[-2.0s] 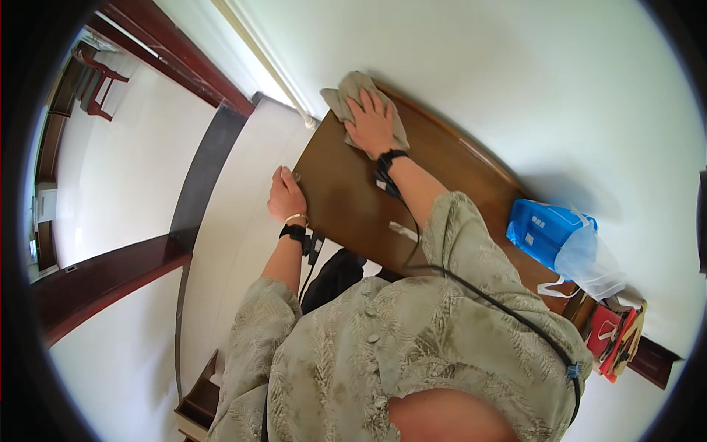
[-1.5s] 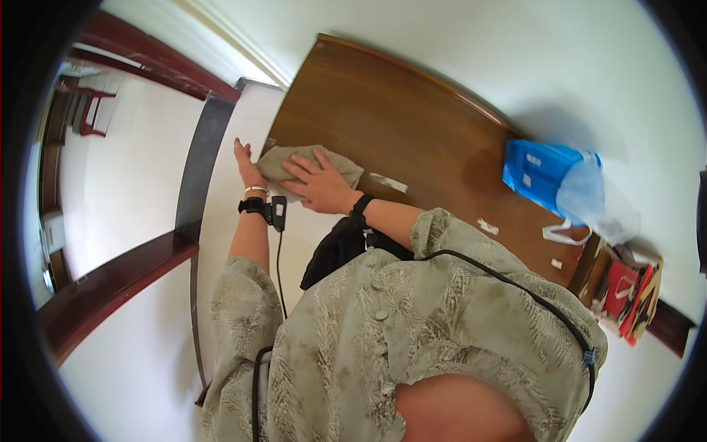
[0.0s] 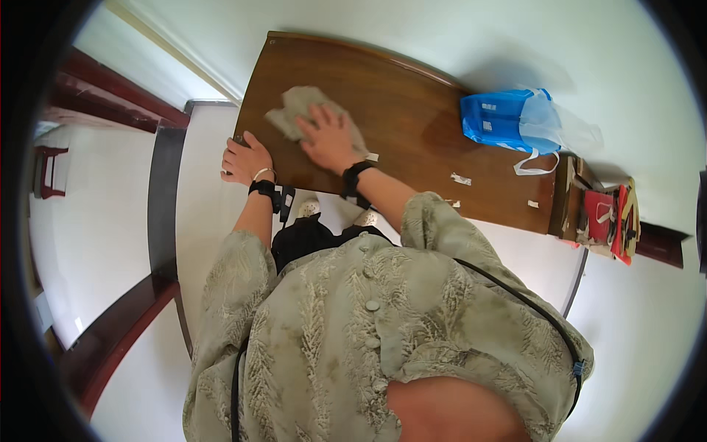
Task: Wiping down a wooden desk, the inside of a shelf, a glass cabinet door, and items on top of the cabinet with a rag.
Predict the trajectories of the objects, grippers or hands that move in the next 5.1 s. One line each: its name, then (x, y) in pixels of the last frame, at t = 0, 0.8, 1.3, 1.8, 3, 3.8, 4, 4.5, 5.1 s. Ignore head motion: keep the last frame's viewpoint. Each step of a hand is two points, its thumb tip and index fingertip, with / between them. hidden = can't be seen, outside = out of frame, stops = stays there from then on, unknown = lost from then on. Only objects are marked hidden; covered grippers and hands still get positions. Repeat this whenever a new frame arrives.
grey cloth rag: (312, 117) (443, 176) (315, 166) (315, 103) (401, 173) (498, 210) (481, 204) (508, 203) (536, 214)
left hand: (246, 131)/(229, 138) (253, 134)/(232, 138) (252, 133)/(232, 137) (251, 132)/(232, 137) (245, 129)/(225, 135) (393, 147)/(388, 128) (390, 146)/(384, 128) (383, 148)/(376, 129) (381, 151)/(369, 133)
right hand: (306, 141)/(302, 118) (433, 178)/(450, 166) (320, 187)/(308, 164) (320, 113)/(320, 89) (386, 194)/(401, 172) (490, 218)/(500, 207) (474, 214)/(481, 200) (500, 213)/(510, 200) (531, 221)/(540, 212)

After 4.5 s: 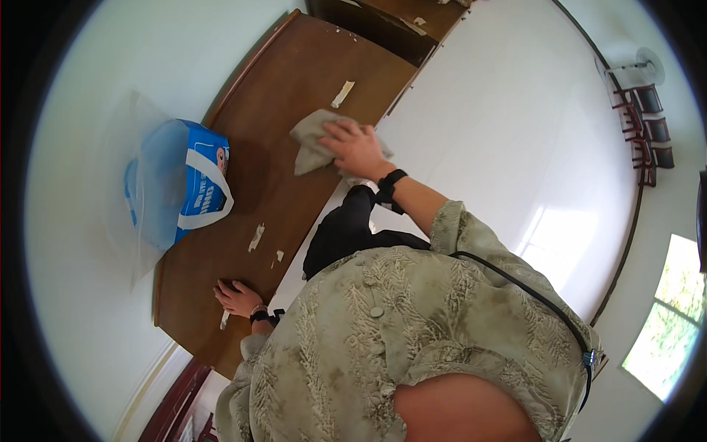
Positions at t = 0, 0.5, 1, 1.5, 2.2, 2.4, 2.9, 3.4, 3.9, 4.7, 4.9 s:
grey cloth rag: (329, 140) (385, 71) (294, 133) (317, 53) (257, 98) (291, 53) (363, 55) (415, 98) (459, 168) (469, 183) (465, 169)
left hand: (233, 279)/(218, 278) (236, 278)/(222, 281) (262, 177)/(244, 180) (271, 153)/(253, 159) (274, 154)/(256, 157) unknown
right hand: (339, 157)/(324, 138) (391, 85)/(383, 64) (313, 135)/(293, 132) (324, 62)/(307, 50) (274, 103)/(251, 99) (298, 58)/(283, 44) (358, 48)/(358, 31) (418, 91)/(426, 77) (463, 156)/(462, 157) (479, 172)/(470, 173) (476, 160)/(465, 160)

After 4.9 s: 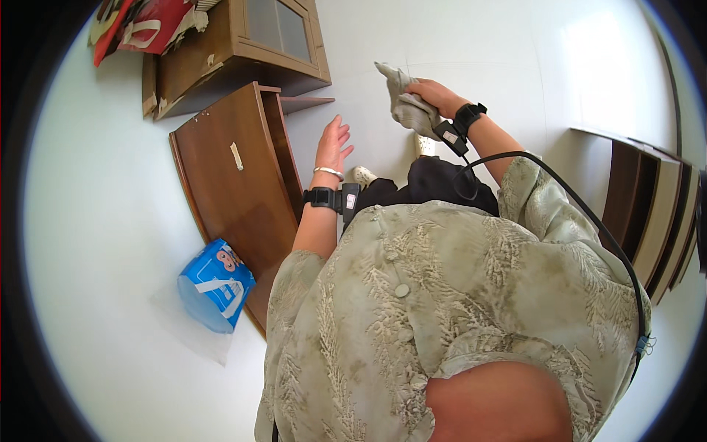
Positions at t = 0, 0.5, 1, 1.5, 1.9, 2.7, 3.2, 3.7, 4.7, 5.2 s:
grey cloth rag: (408, 102) (364, 171) (379, 170) (376, 158) (354, 163) (287, 143) (270, 150) (348, 134) (312, 140) (286, 134)
left hand: (339, 115)/(340, 116) (361, 153)/(369, 151) (378, 164)/(377, 158) (374, 152)/(374, 147) (346, 158)/(344, 151) (297, 132)/(277, 130) (268, 144)/(259, 146) (325, 136)/(330, 128) (322, 129)/(302, 135) (302, 122)/(280, 125)
right hand: (406, 85)/(403, 91) (353, 143)/(361, 153) (382, 134)/(383, 139) (386, 103)/(382, 104) (424, 98)/(416, 95) (396, 115)/(392, 113) (402, 122)/(399, 120) (404, 115)/(402, 111) (400, 118)/(396, 115) (400, 120)/(396, 116)

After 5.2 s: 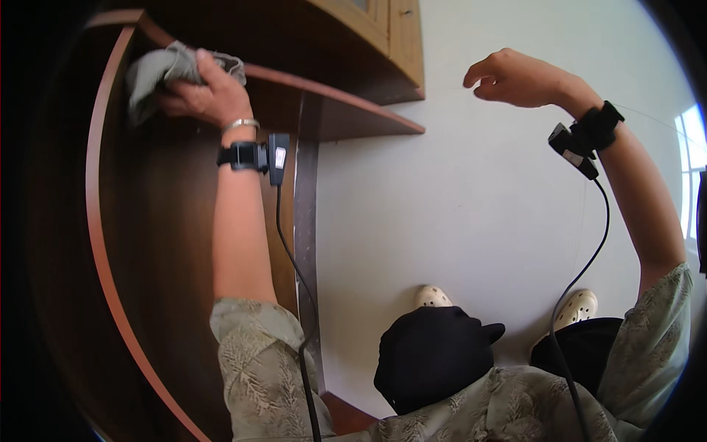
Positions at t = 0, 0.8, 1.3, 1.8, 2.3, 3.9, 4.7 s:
grey cloth rag: (177, 75) (134, 143) (266, 165) (170, 122) (159, 129) (169, 294) (171, 276)
left hand: (213, 50)/(174, 59) (161, 126)/(140, 110) (276, 174)/(275, 149) (186, 117)/(164, 100) (184, 125)/(160, 103) (180, 279)/(164, 298) (162, 249)/(160, 277)
right hand: (481, 82)/(472, 78) (477, 95)/(467, 90) (487, 93)/(480, 88) (475, 90)/(464, 85) (480, 96)/(470, 90) (526, 112)/(523, 105) (507, 89)/(497, 81)

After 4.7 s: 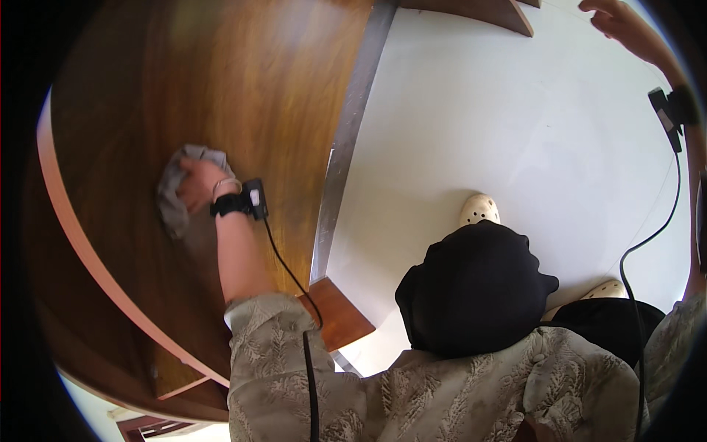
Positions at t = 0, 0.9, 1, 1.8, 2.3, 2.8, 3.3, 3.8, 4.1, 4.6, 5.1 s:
grey cloth rag: (190, 186) (264, 166) (258, 167) (311, 113) (206, 195) (274, 57) (324, 116) (291, 216) (279, 262) (235, 162) (236, 257)
left hand: (179, 160)/(179, 189) (279, 177)/(263, 152) (276, 181)/(257, 157) (320, 132)/(320, 100) (227, 181)/(193, 185) (290, 71)/(283, 39) (325, 120)/(334, 115) (289, 225)/(297, 209) (280, 275)/(279, 253) (254, 123)/(235, 99) (250, 248)/(223, 256)
right hand: (601, 24)/(588, 10) (618, 65)/(611, 52) (624, 70)/(618, 58) unknown

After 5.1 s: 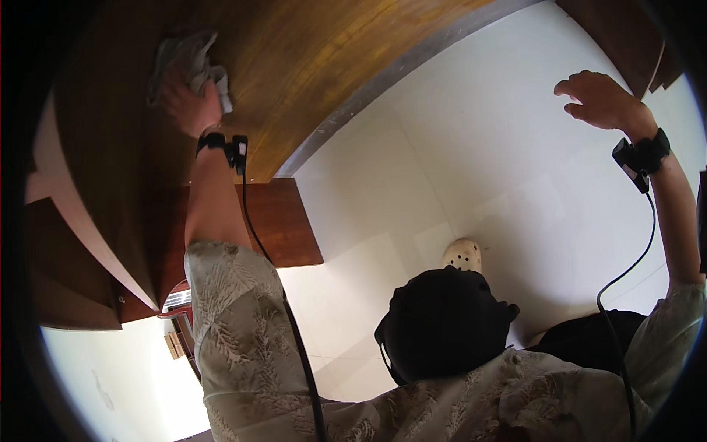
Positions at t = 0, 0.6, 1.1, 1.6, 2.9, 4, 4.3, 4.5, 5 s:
grey cloth rag: (190, 73) (159, 182) (261, 138) (297, 52) (251, 48) (216, 56) (182, 92) (154, 157) (232, 138)
left hand: (214, 73)/(176, 63) (198, 148)/(182, 157) (280, 132)/(272, 131) (255, 61)/(275, 62) (259, 68)/(249, 40) (235, 49)/(204, 59) (196, 88)/(160, 98) (158, 144)/(146, 167) (221, 133)/(211, 128)
right hand: (576, 105)/(565, 89) (579, 112)/(569, 97) (537, 79)/(529, 61) (518, 80)/(515, 62) (563, 88)/(554, 70) (553, 83)/(539, 65) (561, 91)/(547, 75) (568, 95)/(555, 79) (546, 86)/(533, 70)

